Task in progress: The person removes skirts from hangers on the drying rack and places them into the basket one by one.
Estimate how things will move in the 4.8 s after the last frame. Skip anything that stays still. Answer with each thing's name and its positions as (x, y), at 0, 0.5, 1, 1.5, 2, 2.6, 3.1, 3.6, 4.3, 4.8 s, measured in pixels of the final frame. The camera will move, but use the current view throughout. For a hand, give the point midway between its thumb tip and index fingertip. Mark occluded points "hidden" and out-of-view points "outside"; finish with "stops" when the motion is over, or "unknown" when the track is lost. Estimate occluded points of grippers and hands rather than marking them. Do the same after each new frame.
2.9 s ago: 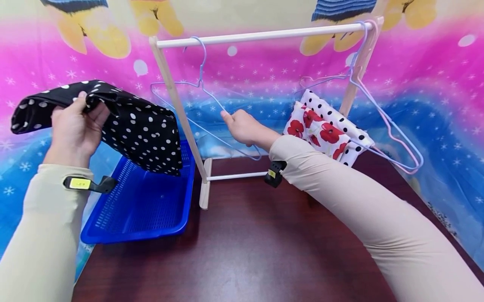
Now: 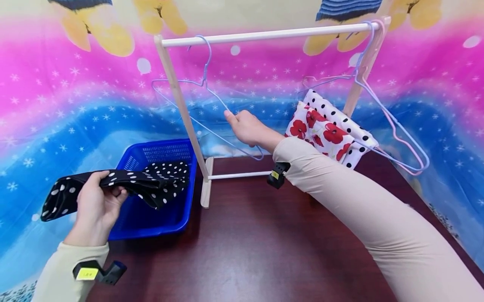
black polka-dot skirt: (132, 183) (153, 172) (168, 167) (170, 164) (172, 172) (171, 182) (176, 193) stops
light blue hanger: (210, 112) (209, 113) (209, 114) (208, 113) (207, 113) (204, 115) (199, 116) (195, 118) stops
left hand: (112, 170) (140, 155) (158, 151) (170, 161) (176, 175) (181, 189) (181, 190) (181, 190) (180, 189) (176, 180)
right hand: (233, 122) (232, 122) (232, 123) (231, 123) (230, 123) (223, 124) (213, 127) (208, 132) (202, 140) (203, 144)

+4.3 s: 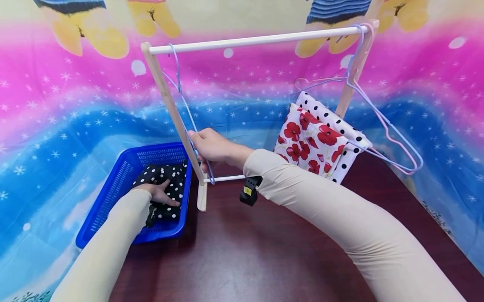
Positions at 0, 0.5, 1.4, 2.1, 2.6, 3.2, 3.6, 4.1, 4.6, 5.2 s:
light blue hanger: (185, 120) (186, 123) (196, 124) stops
left hand: (175, 192) (171, 184) (179, 172) (188, 172) (192, 173) (203, 177) (216, 184) (229, 191) (244, 196) (257, 196)
right hand: (195, 142) (196, 146) (212, 140) (222, 136) (238, 130) (259, 146) (268, 153) (280, 158) (296, 163) (306, 159)

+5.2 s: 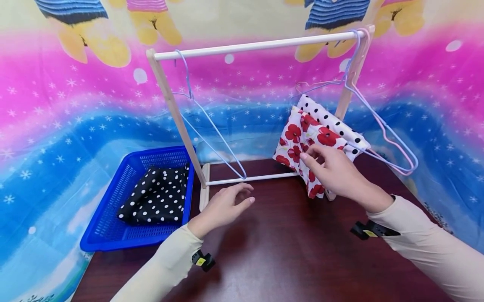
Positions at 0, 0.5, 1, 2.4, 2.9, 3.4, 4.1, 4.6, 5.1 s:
lavender-blue hanger: (354, 117) (354, 117) (354, 117) (354, 117) (347, 115) (343, 114) (340, 111) (333, 113) (327, 113)
left hand: (257, 196) (265, 199) (269, 196) (278, 191) (279, 191) stops
right hand: (304, 159) (319, 146) (341, 122) (374, 105) (371, 106) (363, 112) (370, 116) (370, 120) (363, 122)

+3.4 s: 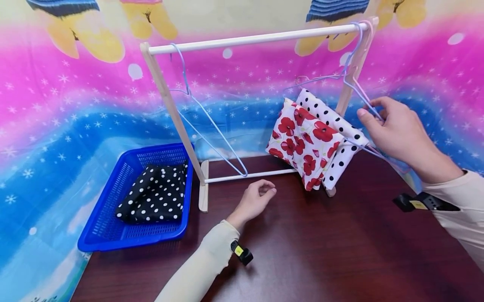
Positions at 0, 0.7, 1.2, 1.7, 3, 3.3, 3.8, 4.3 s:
lavender-blue hanger: (349, 111) (346, 108) (339, 110) (334, 111) (321, 108) (318, 107) (311, 108) (298, 109)
left hand: (278, 189) (280, 192) (280, 192) (280, 192) (270, 183) (267, 182) (263, 181) (258, 181)
right hand: (366, 108) (373, 112) (373, 116) (366, 119) (346, 120) (345, 120) (339, 121) (328, 121)

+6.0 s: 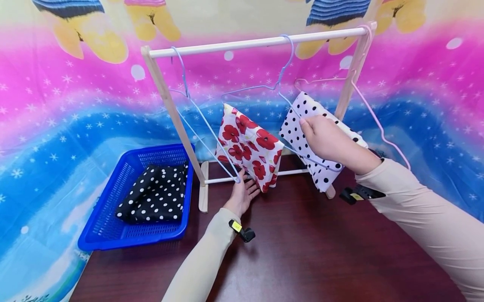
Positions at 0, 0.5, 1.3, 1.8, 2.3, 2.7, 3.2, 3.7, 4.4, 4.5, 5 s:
red floral skirt: (250, 148) (246, 149) (247, 151) (245, 151) (245, 152) (241, 153) (242, 154) (243, 154) (248, 158) (248, 158) (246, 161)
left hand: (249, 173) (244, 171) (239, 169) (237, 168) (233, 168) (227, 166) (223, 165) (221, 166) (235, 172) stops

